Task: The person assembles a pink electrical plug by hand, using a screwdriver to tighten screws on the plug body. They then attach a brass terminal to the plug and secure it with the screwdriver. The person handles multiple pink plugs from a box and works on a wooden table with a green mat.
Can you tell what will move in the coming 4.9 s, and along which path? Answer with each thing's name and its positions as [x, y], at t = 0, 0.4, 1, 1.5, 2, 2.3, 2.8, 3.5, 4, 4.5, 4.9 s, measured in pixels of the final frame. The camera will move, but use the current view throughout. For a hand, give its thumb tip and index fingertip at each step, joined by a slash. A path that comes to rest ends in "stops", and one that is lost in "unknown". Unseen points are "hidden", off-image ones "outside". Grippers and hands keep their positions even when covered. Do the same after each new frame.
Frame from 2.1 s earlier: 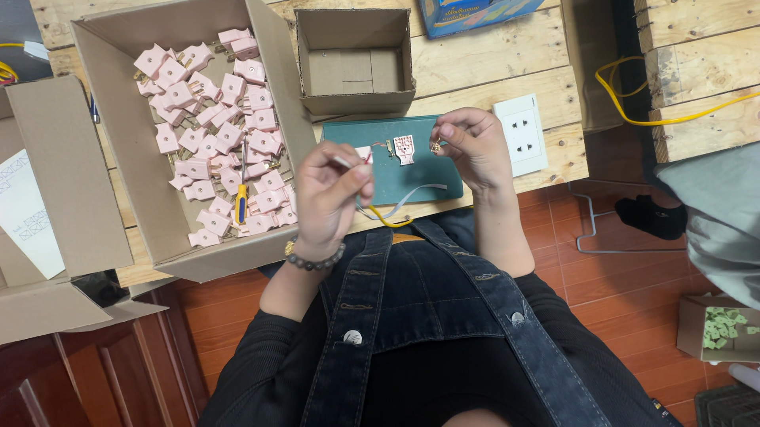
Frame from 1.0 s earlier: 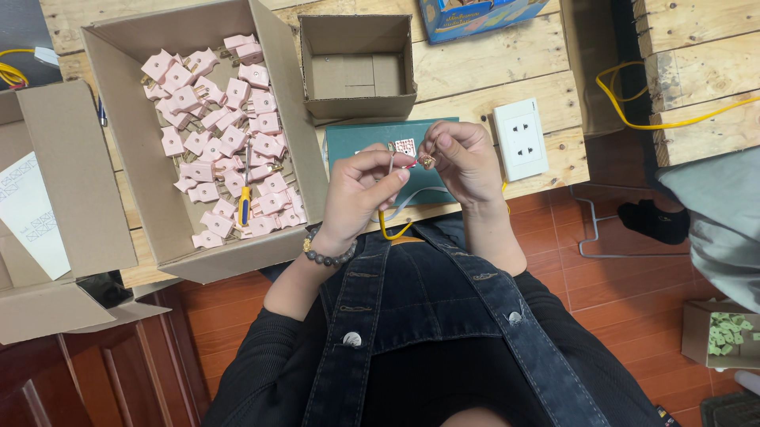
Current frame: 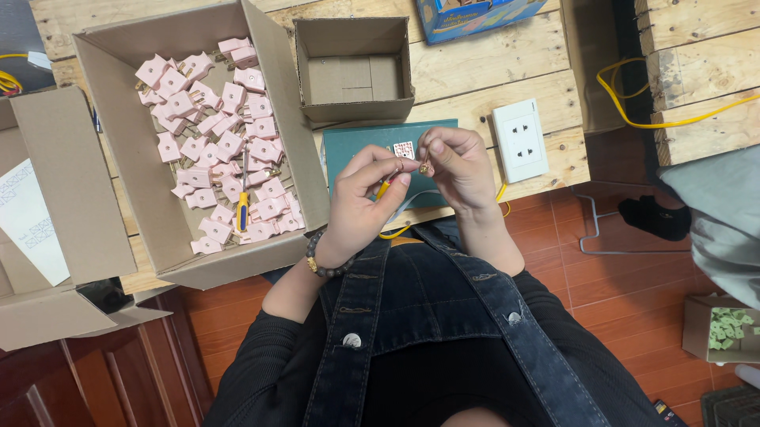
yellow cable with stripped wires: [382, 191] [379, 186] [373, 181] [372, 179] [368, 178] [367, 174] [387, 226] [371, 182] [374, 180] [374, 185] [377, 187]
brass plug terminal pin: [426, 168] [420, 166] [411, 162] [408, 162] [406, 159] [405, 156] [407, 161] [414, 166] [414, 161] [411, 147] [412, 148]
left hand: [408, 175]/[418, 159] [419, 181]/[414, 159] [408, 165]/[402, 154] [408, 164]/[401, 156] [402, 159]/[401, 153] [404, 158]/[400, 149] [402, 161]/[402, 163] [411, 170]/[404, 157] [408, 169]/[401, 159] [405, 162]/[402, 155] [399, 164]/[402, 156]
right hand: [430, 142]/[427, 146] [428, 139]/[426, 142] [420, 151]/[419, 143] [415, 162]/[417, 158] [406, 164]/[411, 163] [405, 163]/[412, 159] [405, 167]/[419, 164] [405, 169]/[421, 171] [404, 167]/[414, 157] [406, 156]/[409, 149] [404, 158]/[411, 150]

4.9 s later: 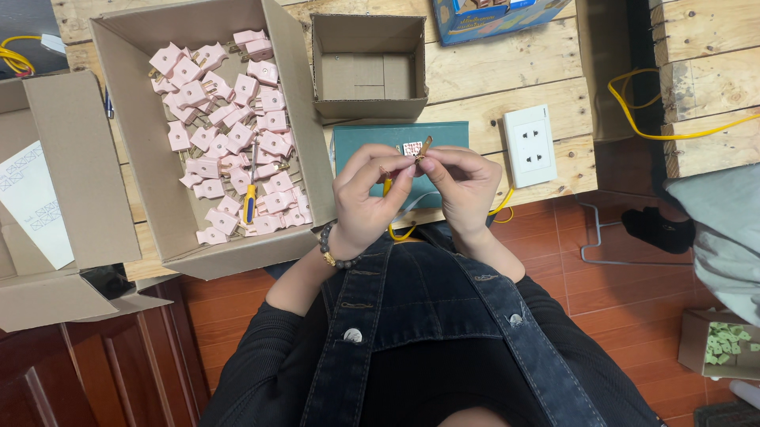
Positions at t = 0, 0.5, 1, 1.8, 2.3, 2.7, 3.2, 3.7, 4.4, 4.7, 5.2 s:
yellow cable with stripped wires: [387, 187] [401, 232] [396, 231] [398, 233] [398, 232] [399, 232] [401, 231] [402, 231] [403, 232] [398, 232] [401, 222]
brass plug terminal pin: [423, 151] [428, 151] [419, 162] [415, 176] [412, 187] [413, 199] [417, 202] [410, 185] [412, 183] [429, 165] [431, 152]
left hand: [410, 166]/[414, 158] [419, 173]/[421, 162] [413, 171]/[414, 160] [418, 187]/[413, 178] [423, 200]/[412, 189] [421, 207]/[412, 200] [425, 208]/[415, 199] [418, 193]/[406, 184] [417, 188]/[409, 180] [426, 177]/[422, 166] [420, 164]/[421, 155]
right hand: [414, 160]/[421, 152] [422, 162]/[432, 155] [425, 168]/[425, 164] [420, 177]/[423, 179] [419, 187]/[421, 190] [419, 198]/[414, 199] [420, 200]/[426, 201] [417, 191]/[419, 183] [425, 213]/[419, 192] [432, 174]/[427, 167] [430, 162]/[430, 164]

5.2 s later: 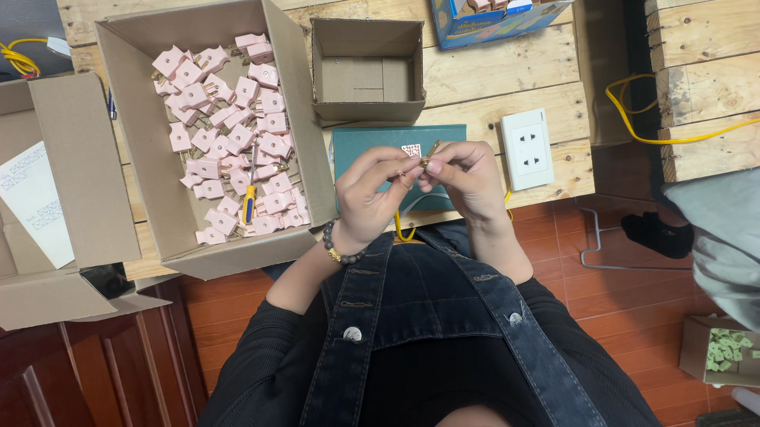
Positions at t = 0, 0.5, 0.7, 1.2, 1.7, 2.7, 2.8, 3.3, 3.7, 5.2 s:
yellow cable with stripped wires: [398, 223] [406, 219] [404, 208] [407, 203] [409, 204] [408, 202] [408, 202] [408, 197] [405, 196] [409, 188]
brass plug terminal pin: [429, 155] [428, 141] [423, 134] [414, 137] [425, 139] [429, 144] [428, 144] [427, 146] [426, 150] [423, 129]
left hand: [417, 167]/[418, 158] [421, 156]/[422, 153] [416, 141]/[411, 142] [410, 149]/[405, 151] [417, 152]/[414, 150] [421, 152]/[417, 148] [421, 152]/[417, 148] [419, 153]/[416, 150] [421, 155]/[412, 152] [391, 155]/[388, 147]
right hand: [427, 165]/[428, 167] [426, 150]/[427, 153] [428, 142]/[424, 136] [410, 164]/[421, 134] [413, 154]/[425, 130] [425, 155]/[433, 136] [425, 155]/[431, 136] [422, 156]/[430, 136] [423, 157]/[426, 141] [417, 132]/[423, 120]

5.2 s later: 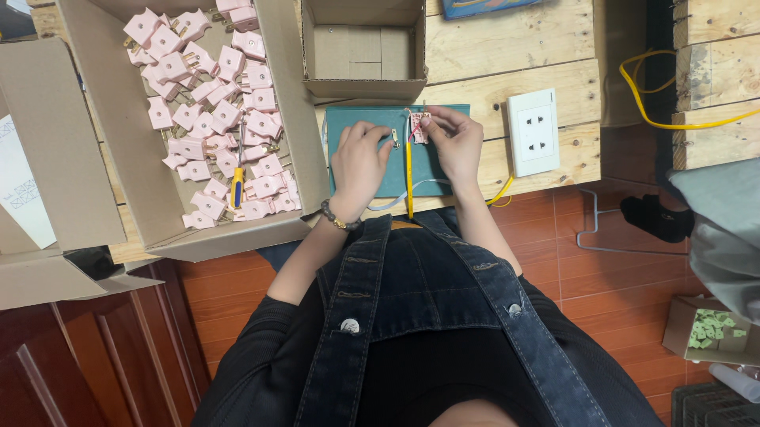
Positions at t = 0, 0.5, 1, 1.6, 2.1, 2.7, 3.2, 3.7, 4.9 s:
brass plug terminal pin: [425, 115] [428, 117] [418, 114] [415, 118] [415, 117] hidden hidden [403, 110] [405, 109]
open pink plug body half: [419, 128] [422, 132] [413, 130] [412, 130] [411, 129] [402, 124] [401, 122] hidden [396, 126]
brass plug terminal pin: [394, 138] [398, 142] [396, 141] [404, 136] [405, 132] [393, 115] stops
left hand: [390, 143]/[388, 134] [394, 145]/[395, 133] [393, 146]/[390, 146] [404, 138]/[403, 139] [408, 128]/[409, 122] [383, 103]/[386, 108] [378, 102]/[388, 104] [385, 110]/[387, 120] [383, 102]/[393, 101]
right hand: [419, 118]/[425, 105] [426, 122]/[431, 109] [427, 123]/[433, 113] [426, 127]/[417, 126] [413, 138]/[418, 126] [406, 120]/[406, 111] [399, 124]/[403, 108] [390, 132]/[396, 114] [398, 124]/[396, 112]

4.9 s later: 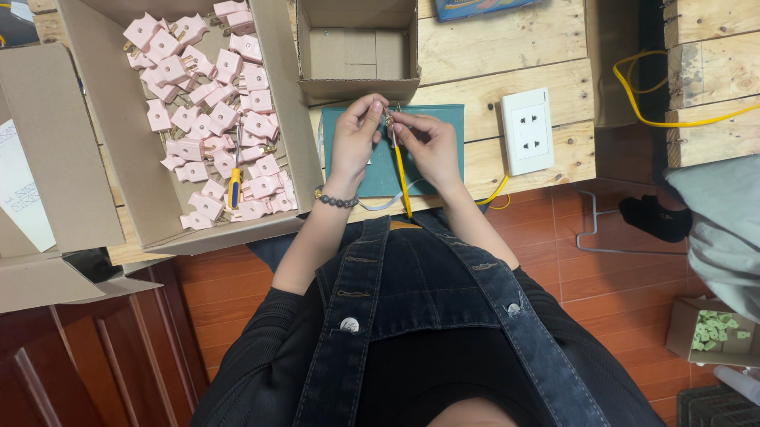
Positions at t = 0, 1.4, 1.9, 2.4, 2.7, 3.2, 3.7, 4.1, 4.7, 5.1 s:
brass plug terminal pin: [387, 115] [392, 114] [388, 119] [389, 122] [391, 123] [389, 125] [388, 125] [388, 124] [388, 129] [392, 131]
left hand: [378, 102]/[387, 101] [389, 121]/[391, 112] [386, 105]/[387, 90] [392, 104]/[393, 97] [394, 106]/[396, 100] [390, 105]/[392, 99] [387, 103]/[389, 98] [386, 103]/[388, 97] [385, 123]/[385, 112] [392, 128]/[390, 118]
right hand: [393, 124]/[390, 112] [395, 123]/[398, 114] [387, 132]/[391, 114] [388, 134]/[393, 121] [392, 132]/[393, 122] [392, 133]/[390, 124] [389, 133]/[390, 122] [383, 130]/[389, 124] [385, 133]/[392, 127] [391, 139]/[398, 130]

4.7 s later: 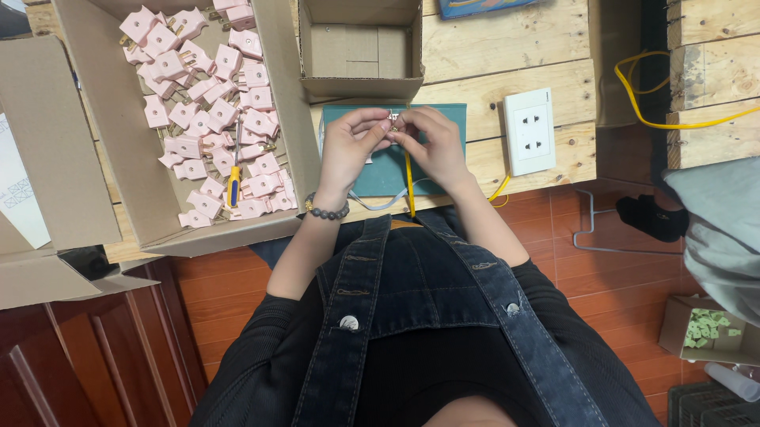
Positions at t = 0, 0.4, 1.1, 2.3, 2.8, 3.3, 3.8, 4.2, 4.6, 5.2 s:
open pink plug body half: [393, 122] [399, 123] [398, 124] [398, 128] [403, 127] [400, 135] [405, 133] [405, 135] stops
left hand: [388, 122]/[387, 111] [395, 127]/[393, 117] [394, 128]/[393, 120] [391, 117]/[388, 109] [393, 119]/[391, 110] [397, 122]/[396, 113] [395, 121]/[393, 113] [396, 118]/[394, 113] [400, 120]/[398, 114] [403, 121]/[402, 117]
right hand: [388, 133]/[395, 127] [394, 138]/[401, 130] [400, 136]/[401, 129] [405, 131]/[418, 109] [400, 135]/[411, 109] [405, 130]/[399, 114] [413, 125]/[405, 113] [407, 128]/[408, 116] stops

